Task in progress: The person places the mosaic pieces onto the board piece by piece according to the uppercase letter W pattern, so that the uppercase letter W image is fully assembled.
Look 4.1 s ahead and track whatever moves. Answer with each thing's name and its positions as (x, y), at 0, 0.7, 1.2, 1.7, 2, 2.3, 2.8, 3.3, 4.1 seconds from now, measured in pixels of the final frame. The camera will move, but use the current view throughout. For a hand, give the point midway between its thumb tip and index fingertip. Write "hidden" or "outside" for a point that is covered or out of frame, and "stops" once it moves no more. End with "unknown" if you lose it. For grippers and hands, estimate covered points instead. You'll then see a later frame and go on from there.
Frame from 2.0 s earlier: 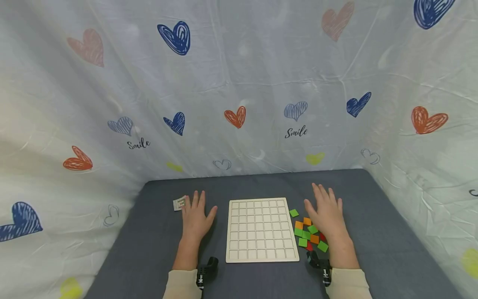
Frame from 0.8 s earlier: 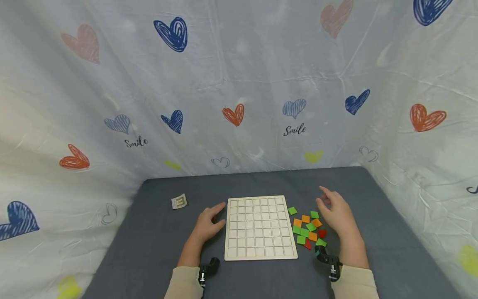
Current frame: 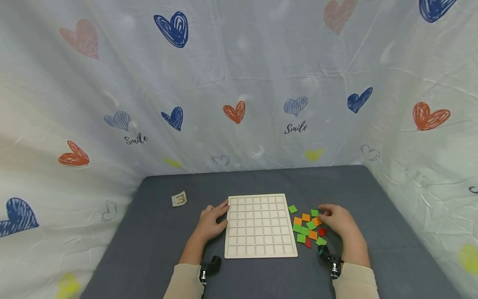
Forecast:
green square tile: (314, 213) (314, 211) (314, 211) (313, 211) (313, 212) (313, 213) (317, 210) (307, 200) (275, 207)
right hand: (318, 213) (317, 212) (317, 212) (316, 212) (315, 212) (314, 214) (319, 212) (308, 203) (276, 209)

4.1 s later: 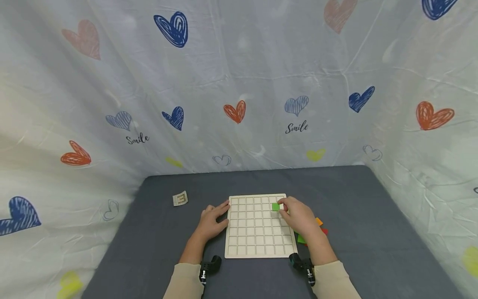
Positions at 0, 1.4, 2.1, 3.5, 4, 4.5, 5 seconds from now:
orange square tile: (307, 217) (307, 217) (307, 217) (306, 215) (306, 214) (308, 213) (308, 203)
right hand: (277, 209) (278, 208) (304, 205) (307, 216) (307, 215) (311, 214) (309, 205)

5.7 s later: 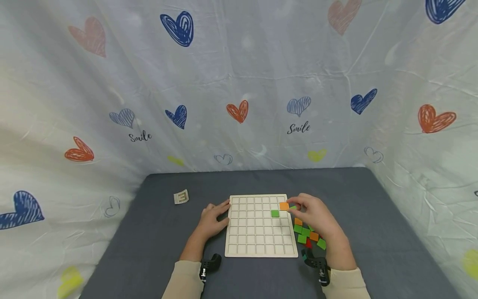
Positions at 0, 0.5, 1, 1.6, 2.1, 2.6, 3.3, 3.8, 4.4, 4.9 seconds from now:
orange square tile: (285, 206) (279, 214) (276, 222) stops
right hand: (286, 209) (280, 217) (277, 221) (277, 223) (284, 216) (295, 212) (294, 212) (294, 212) (299, 206) (290, 206)

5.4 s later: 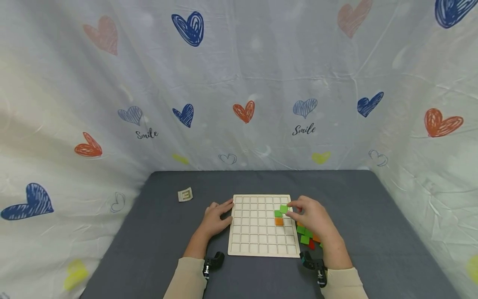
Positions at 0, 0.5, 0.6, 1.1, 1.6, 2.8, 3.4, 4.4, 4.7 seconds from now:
green square tile: (284, 209) (280, 217) (280, 218) (281, 228) stops
red quarter-circle tile: (329, 234) (329, 234) (329, 234) (329, 234) (329, 234) hidden (326, 232) (325, 223) (315, 222)
right hand: (285, 212) (281, 219) (281, 220) (282, 230) (282, 230) (306, 216) (326, 234) (321, 227) (311, 225)

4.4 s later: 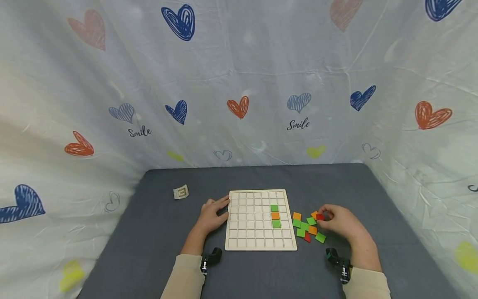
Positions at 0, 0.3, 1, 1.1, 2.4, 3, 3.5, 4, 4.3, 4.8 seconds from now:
red quarter-circle tile: (320, 217) (310, 215) (279, 229) stops
right hand: (316, 220) (306, 219) (277, 233) (276, 233) (272, 235) (272, 234) (284, 222) (304, 215) (311, 218) (312, 221)

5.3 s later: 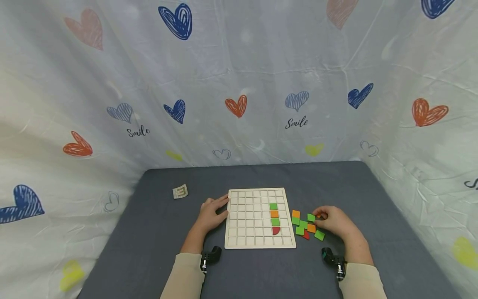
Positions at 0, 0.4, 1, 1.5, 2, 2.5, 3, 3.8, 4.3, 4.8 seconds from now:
green square tile: (311, 218) (310, 211) (290, 212) (270, 222) (267, 232) stops
right hand: (312, 219) (311, 213) (291, 214) (272, 225) (268, 234) (269, 232) (270, 229) (295, 213) stops

